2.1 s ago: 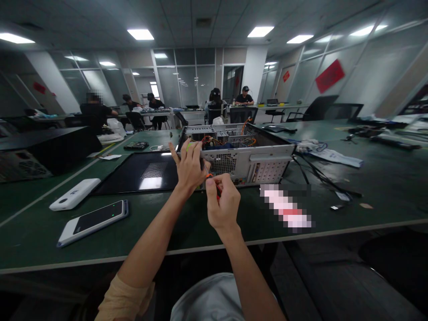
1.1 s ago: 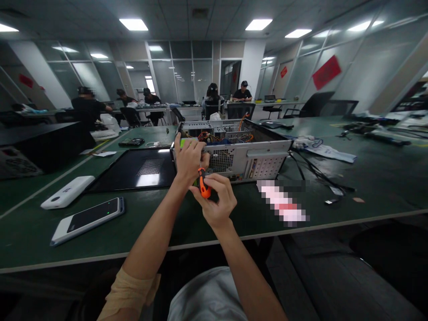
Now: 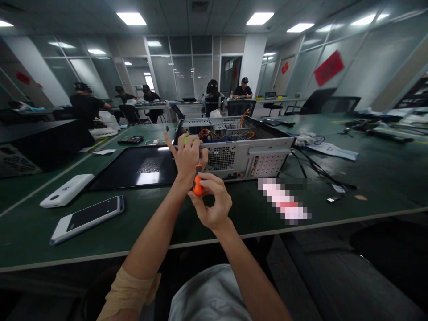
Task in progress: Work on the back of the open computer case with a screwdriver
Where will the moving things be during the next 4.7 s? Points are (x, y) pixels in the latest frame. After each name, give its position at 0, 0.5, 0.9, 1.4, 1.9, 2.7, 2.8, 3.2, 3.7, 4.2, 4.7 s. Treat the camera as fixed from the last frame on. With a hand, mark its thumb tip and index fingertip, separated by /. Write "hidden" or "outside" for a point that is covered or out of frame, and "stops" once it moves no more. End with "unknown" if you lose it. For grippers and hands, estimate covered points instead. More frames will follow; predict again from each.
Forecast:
left hand: (201, 149)/(205, 144) (199, 148)/(204, 145) (198, 148)/(203, 144) (198, 150)/(202, 144) (199, 149)/(203, 136) (200, 151)/(202, 133) stops
right hand: (192, 194)/(200, 180) (190, 195)/(196, 179) (189, 195)/(197, 180) (193, 194)/(189, 183) (194, 195)/(198, 183) (198, 196)/(189, 186) (194, 195)/(188, 187) (185, 197)/(193, 189) (188, 195)/(188, 188) (203, 196)/(198, 182) (195, 194)/(193, 184)

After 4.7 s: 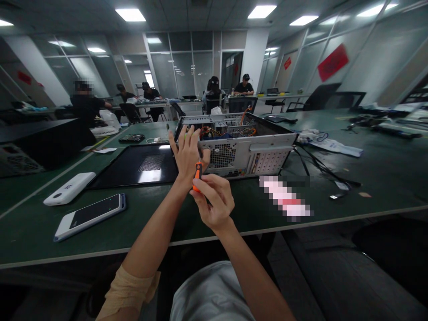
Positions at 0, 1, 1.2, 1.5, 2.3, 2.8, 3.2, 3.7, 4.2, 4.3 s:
orange and black screwdriver: (198, 173) (202, 170) (203, 168) (205, 167) (205, 168) (203, 168) (206, 168) (205, 169) (201, 168) (197, 173)
left hand: (203, 149)/(202, 129) (203, 147)/(196, 124) (203, 147)/(196, 123) (203, 147)/(197, 124) (203, 148)/(206, 140) stops
right hand: (196, 191)/(194, 181) (202, 186)/(201, 173) (207, 185)/(203, 169) (210, 183)/(204, 175) (209, 183)/(201, 173) (204, 185)/(200, 172) (206, 185)/(201, 177) (207, 184)/(204, 168) (196, 188)/(194, 175) (191, 190)/(198, 171)

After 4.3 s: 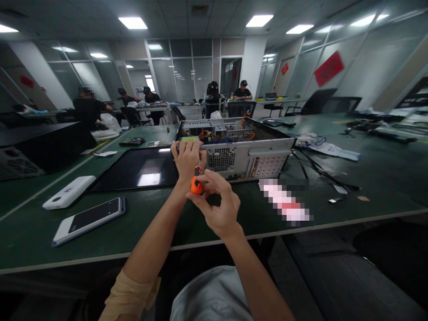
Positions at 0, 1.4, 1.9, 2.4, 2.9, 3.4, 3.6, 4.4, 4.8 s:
orange and black screwdriver: (197, 177) (201, 177) (222, 166) (210, 181) (195, 187) (180, 213) (173, 218) (180, 204) (181, 203)
left hand: (198, 151)/(204, 146) (197, 151)/(204, 146) (198, 154)/(203, 145) (199, 155)/(203, 143) (170, 172)/(175, 161) (169, 177)/(171, 180) (174, 188)/(177, 190) (179, 187)/(174, 187) (180, 184)/(175, 186)
right hand: (191, 194)/(198, 176) (203, 193)/(199, 184) (239, 183)/(238, 173) (230, 180)/(225, 167) (205, 180)/(204, 181) (165, 219)/(179, 214) (168, 226)/(172, 220) (178, 217)/(177, 219) (177, 215)/(176, 217)

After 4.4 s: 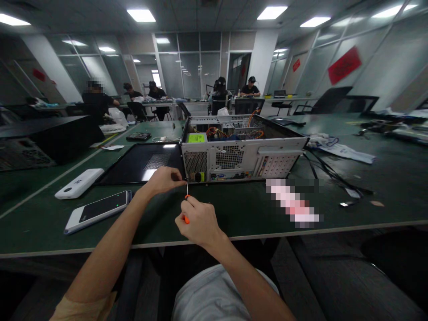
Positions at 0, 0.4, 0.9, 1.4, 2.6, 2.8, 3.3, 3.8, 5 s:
left hand: (185, 183)/(180, 183) (186, 181)/(181, 182) (186, 178)/(181, 164) (192, 176)/(204, 168) (194, 180)/(206, 165) stops
right hand: (184, 213)/(183, 215) (183, 211)/(182, 213) (175, 210)/(179, 210) (180, 207)/(179, 208) (177, 226)/(172, 214) (182, 225)/(176, 217) (184, 220)/(178, 211) (189, 215)/(182, 211) (187, 215)/(187, 202)

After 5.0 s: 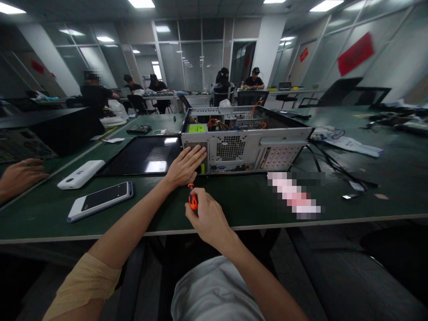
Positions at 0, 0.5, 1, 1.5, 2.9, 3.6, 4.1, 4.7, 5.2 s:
orange and black screwdriver: (193, 193) (189, 192) (186, 194) (185, 196) (182, 194) (184, 197) (183, 194) stops
right hand: (187, 205)/(187, 194) (180, 209)/(180, 192) (184, 213)/(176, 201) (177, 219)/(179, 203) (175, 216)/(175, 197) (183, 215)/(176, 205) (175, 216)/(172, 201) (180, 217)/(172, 204) (177, 213)/(175, 201)

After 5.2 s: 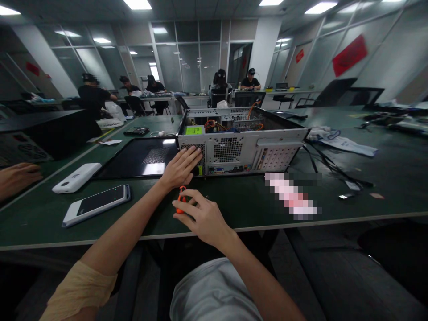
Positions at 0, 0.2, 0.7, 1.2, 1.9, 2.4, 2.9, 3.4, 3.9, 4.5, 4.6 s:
orange and black screwdriver: (182, 195) (182, 193) (188, 191) (190, 190) (206, 184) (225, 187) (226, 213) (232, 200) (230, 202) stops
left hand: (190, 171)/(202, 155) (190, 171)/(202, 155) (190, 169)/(202, 155) (191, 170)/(202, 156) (194, 175)/(203, 158) (153, 145)/(156, 145) (184, 193)/(183, 193) (197, 195)/(197, 192) (185, 187)/(186, 183) (185, 184)/(182, 183) (186, 183)/(180, 183)
right hand: (174, 216)/(172, 204) (176, 214)/(170, 202) (189, 204)/(183, 196) (192, 201)/(185, 194) (212, 193)/(210, 188) (240, 198)/(240, 179) (247, 199)/(239, 194) (254, 197)/(253, 190) stops

